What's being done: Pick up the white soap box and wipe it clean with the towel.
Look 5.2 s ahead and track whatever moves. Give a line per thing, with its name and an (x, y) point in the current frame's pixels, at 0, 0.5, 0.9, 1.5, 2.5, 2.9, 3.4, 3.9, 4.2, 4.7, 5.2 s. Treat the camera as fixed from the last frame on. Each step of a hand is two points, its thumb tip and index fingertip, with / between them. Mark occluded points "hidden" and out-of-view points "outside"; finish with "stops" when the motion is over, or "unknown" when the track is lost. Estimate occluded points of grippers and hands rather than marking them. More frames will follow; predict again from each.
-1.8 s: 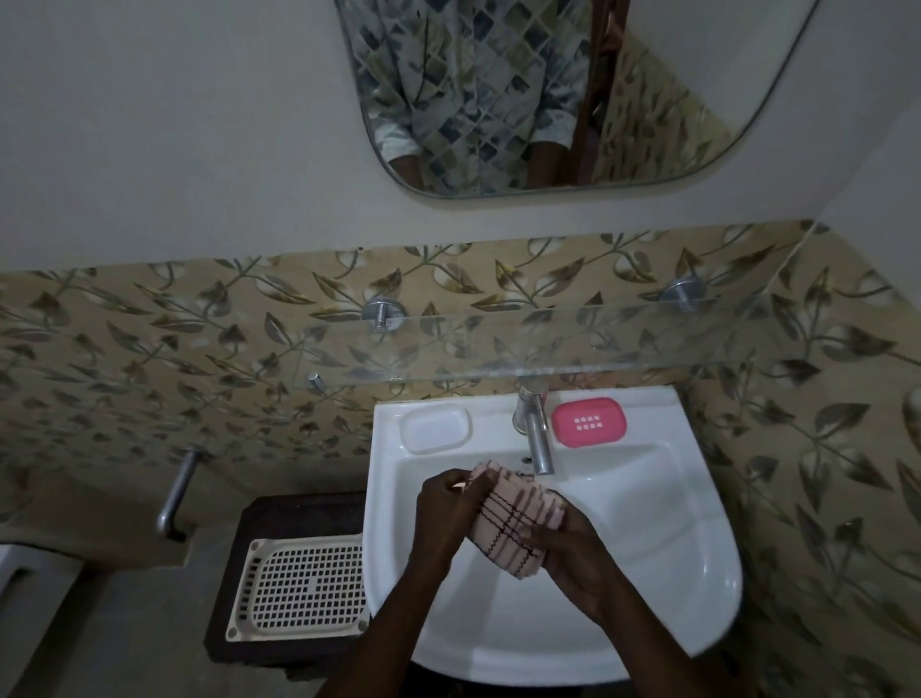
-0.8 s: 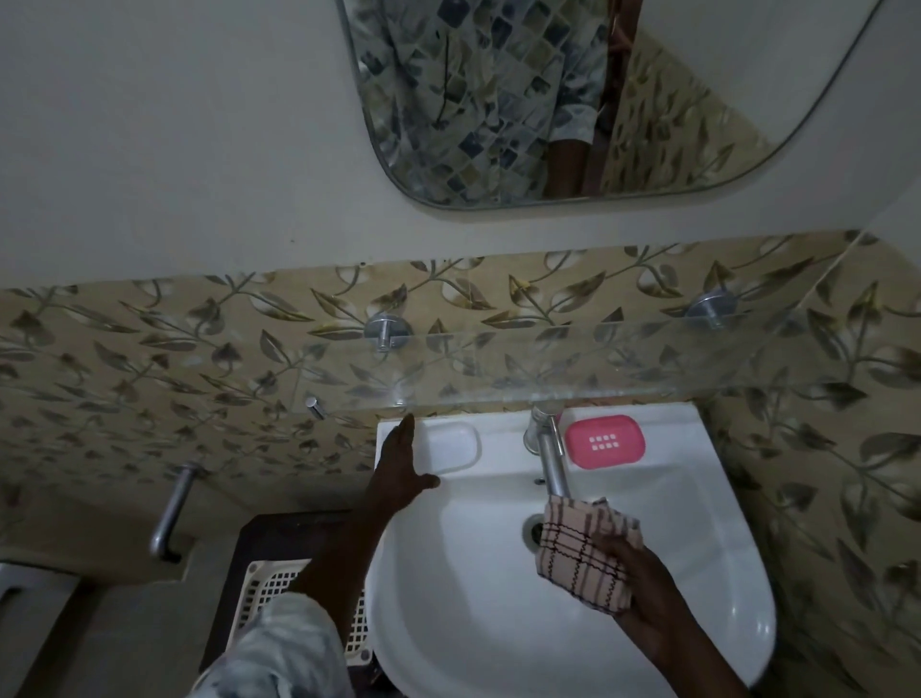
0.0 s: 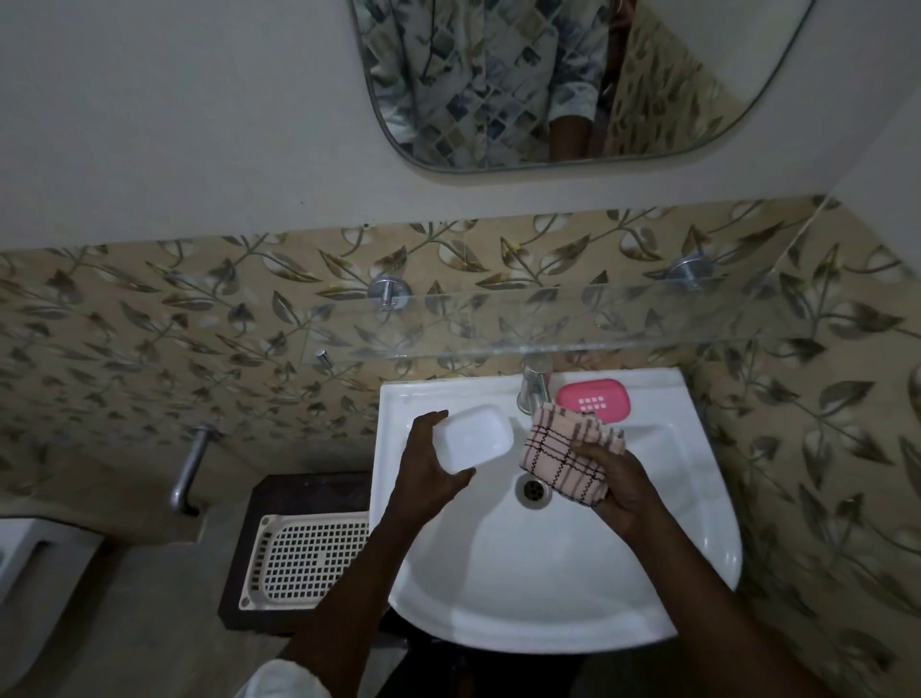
pink checked towel: (568, 453) (583, 434) (591, 438) (598, 450) (544, 413) (495, 464) (503, 466) (526, 470) (549, 417) (512, 502) (536, 430)
white soap box half with floral print: (473, 438) (484, 447) (514, 443) (527, 431) (466, 439) (469, 432) (477, 447) (487, 430) (509, 433) (498, 463) (474, 443)
left hand: (475, 477)/(443, 419) (465, 475)/(491, 410) (473, 470)/(526, 403) (501, 467)/(534, 405) (458, 399)/(490, 418) (478, 406)/(500, 424) (483, 405)/(507, 431) (479, 410)/(489, 381) (467, 395)/(490, 393) (495, 428)/(520, 457) (464, 419)/(479, 404)
right hand: (569, 451)/(565, 432) (585, 434)/(581, 412) (590, 441)/(586, 416) (599, 450)/(595, 422) (538, 425)/(528, 395) (524, 489)/(477, 451) (539, 484)/(500, 456) (513, 440)/(503, 425) (517, 446)/(525, 404) (532, 503)/(501, 462) (539, 419)/(531, 405)

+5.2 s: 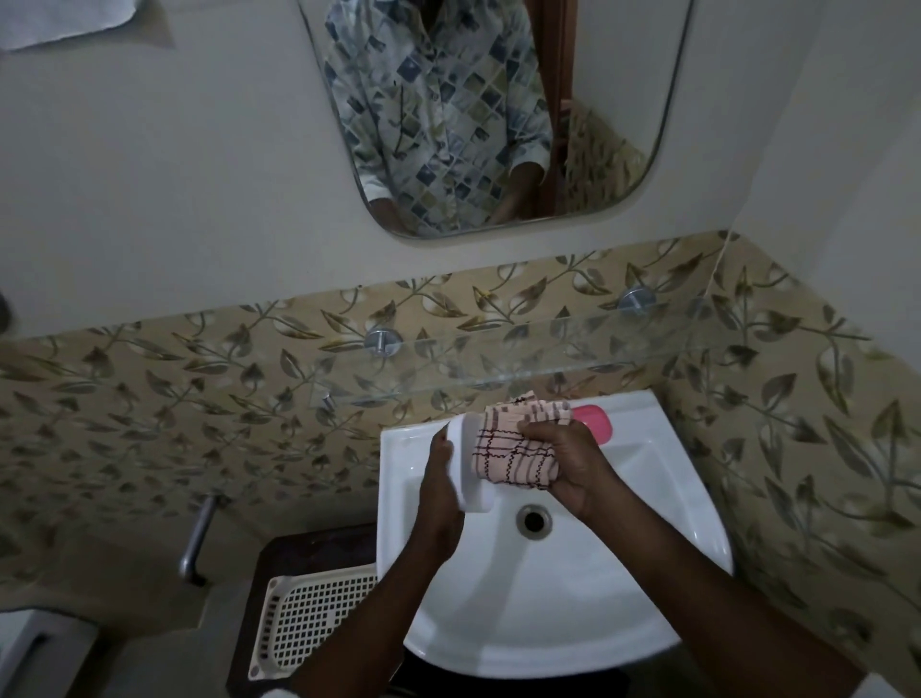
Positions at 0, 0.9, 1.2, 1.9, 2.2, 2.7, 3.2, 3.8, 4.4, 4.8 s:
pink checked towel: (518, 443) (501, 456) (513, 442) (522, 450) (501, 470) (515, 449) (496, 476) (556, 416) (553, 424) (502, 429)
white soap box half with floral print: (466, 462) (471, 455) (482, 452) (491, 440) (483, 441) (484, 452) (494, 434) (463, 455) (484, 461) (478, 445)
left hand: (455, 441)/(469, 429) (471, 440)/(504, 439) (484, 426)/(508, 432) (487, 445)/(474, 403) (440, 399)/(499, 425) (476, 441)/(483, 420) (465, 404)/(501, 429) (419, 420)/(490, 435) (467, 425)/(495, 436) (481, 441)/(484, 443)
right hand: (519, 432)/(512, 422) (525, 486)/(486, 457) (521, 433)/(500, 439) (483, 429)/(480, 424) (512, 475)/(485, 461) (490, 418)/(485, 429) (508, 487)/(482, 477) (553, 405)/(543, 390) (553, 405)/(545, 390) (510, 441)/(498, 403)

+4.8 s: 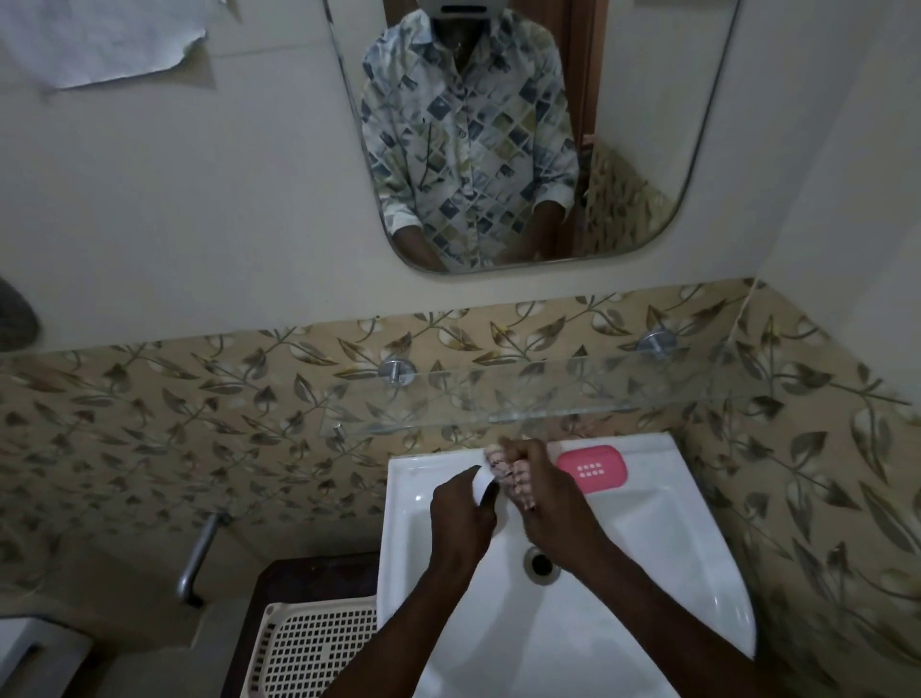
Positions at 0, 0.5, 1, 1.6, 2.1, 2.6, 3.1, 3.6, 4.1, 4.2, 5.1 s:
pink checked towel: (512, 474) (514, 469) (515, 474) (514, 467) (494, 474) (509, 535) (497, 506) (483, 494) (488, 495) (486, 541) (468, 505)
white soap box half with floral print: (486, 486) (485, 486) (492, 494) (485, 493) (497, 519) (479, 478) (467, 482) (455, 491) (459, 500) (443, 502) (394, 513)
left hand: (490, 483)/(493, 485) (478, 488)/(484, 487) (477, 513)/(492, 504) (474, 497)/(488, 495) (481, 490)/(481, 488) (451, 463)/(467, 476) (442, 451)/(452, 457) (428, 461)/(475, 459) (423, 472)/(471, 474) (412, 474)/(454, 471) (369, 484)/(407, 478)
right hand: (520, 486)/(509, 446) (503, 480)/(496, 453) (527, 477)/(505, 450) (516, 473)/(498, 446) (511, 472)/(494, 459) (504, 501)/(508, 494) (473, 524)/(487, 472) (465, 501)/(478, 451) (462, 485)/(467, 462) (465, 503)/(466, 483) (470, 494)/(474, 478)

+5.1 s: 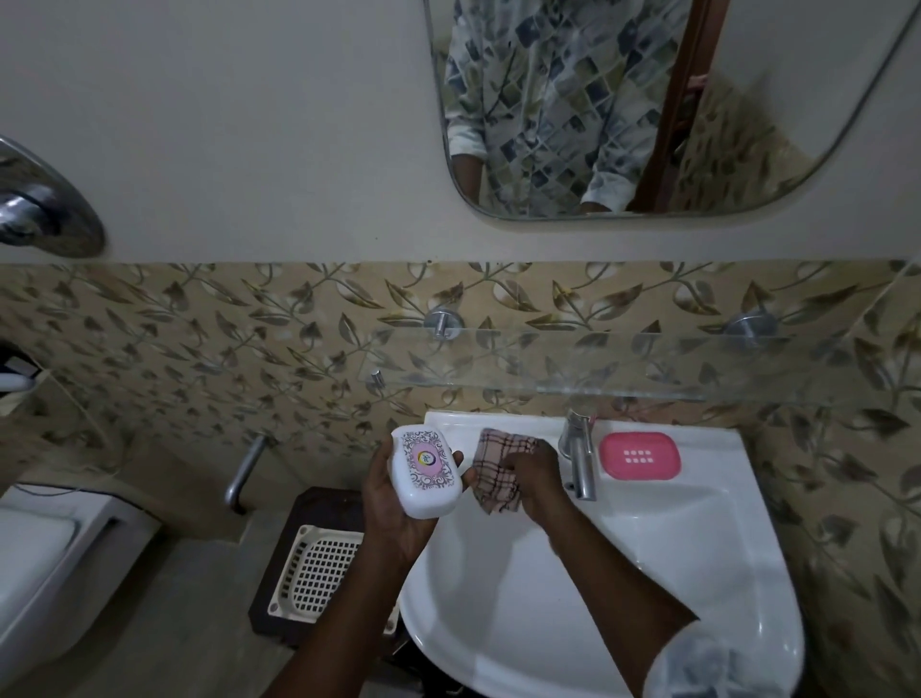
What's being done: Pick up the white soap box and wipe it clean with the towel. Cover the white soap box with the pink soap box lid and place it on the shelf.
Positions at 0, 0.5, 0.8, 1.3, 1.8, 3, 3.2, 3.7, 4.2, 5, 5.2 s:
pink checked towel: (501, 468) (496, 441) stops
white soap box half with floral print: (424, 469) (451, 473) (472, 469) (502, 475) (537, 465) (537, 465) (533, 466) (541, 473) (546, 463) (562, 467) (561, 483)
pink perforated soap box half: (639, 455) (639, 455) (639, 455) (578, 508) (560, 484) (560, 457) (564, 462) (566, 468) (562, 436) (560, 499) (561, 515)
left hand: (403, 435)/(442, 435) (433, 445)/(463, 441) (463, 440)/(484, 436) (483, 451)/(505, 447) (505, 431)/(527, 434) (541, 442)/(549, 423) (537, 445)/(549, 426) (548, 444)/(554, 422) (552, 430)/(548, 413) (529, 472)/(519, 461) (531, 481)/(519, 469)
right hand: (505, 460)/(511, 444) (652, 456)/(653, 461) (643, 467)/(655, 478) (588, 490)/(590, 489) (547, 456)/(548, 462) (553, 446)/(561, 418) (555, 451)/(562, 423) (562, 456)/(568, 426) (550, 458)/(556, 429) (606, 475)/(615, 468) (606, 484)/(615, 478)

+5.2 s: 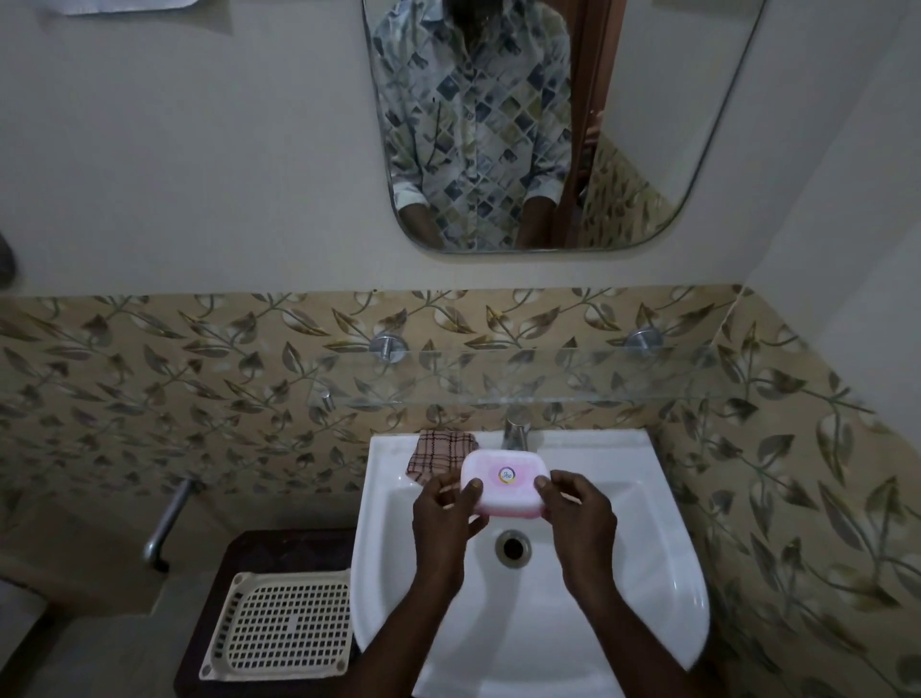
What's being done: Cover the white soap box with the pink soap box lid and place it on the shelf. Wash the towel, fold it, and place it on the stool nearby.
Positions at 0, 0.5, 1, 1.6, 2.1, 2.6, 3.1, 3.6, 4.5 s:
pink checked towel: (439, 455) (439, 455) (439, 455) (439, 455) (439, 455) (441, 456) (442, 493) (474, 490) (491, 499)
white soap box half with floral print: (505, 481) (518, 342) (510, 357) stops
pink perforated soap box half: (507, 511) (517, 373) (510, 387) stops
left hand: (479, 482)/(468, 473) (493, 344)/(488, 353) (487, 350)/(481, 364) (490, 347)/(477, 357) (379, 432)/(400, 431) (395, 528)/(397, 523) (417, 480)/(427, 483) (454, 478)/(452, 461) (471, 477)/(495, 467)
right hand: (543, 477)/(550, 472) (550, 343)/(553, 335) (541, 353)/(544, 355) (547, 351)/(556, 346) (526, 414)/(525, 424) (466, 490)/(456, 484) (468, 477)/(458, 478) (488, 487)/(483, 475) (516, 463)/(504, 481)

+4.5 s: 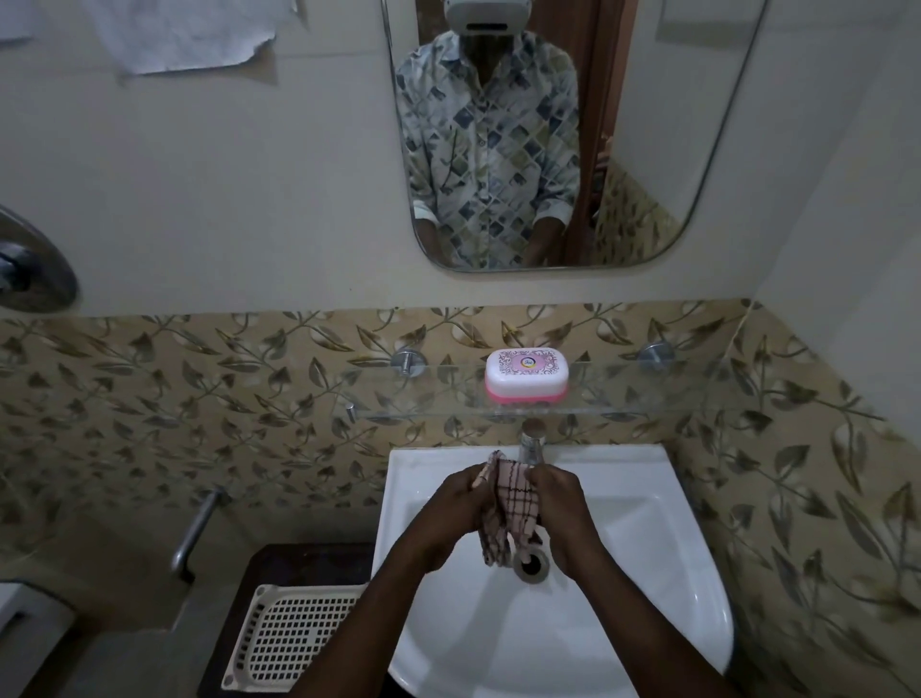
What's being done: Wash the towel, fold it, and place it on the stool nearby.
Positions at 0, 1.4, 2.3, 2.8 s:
pink checked towel: (508, 507) (505, 485) (458, 505) (274, 577)
left hand: (488, 486)/(511, 477) (451, 467)/(472, 462) (395, 505)/(397, 502) (229, 584)/(241, 572)
right hand: (531, 474)/(520, 492) (549, 482)/(532, 472) (513, 511)/(499, 495) (330, 572)/(335, 547)

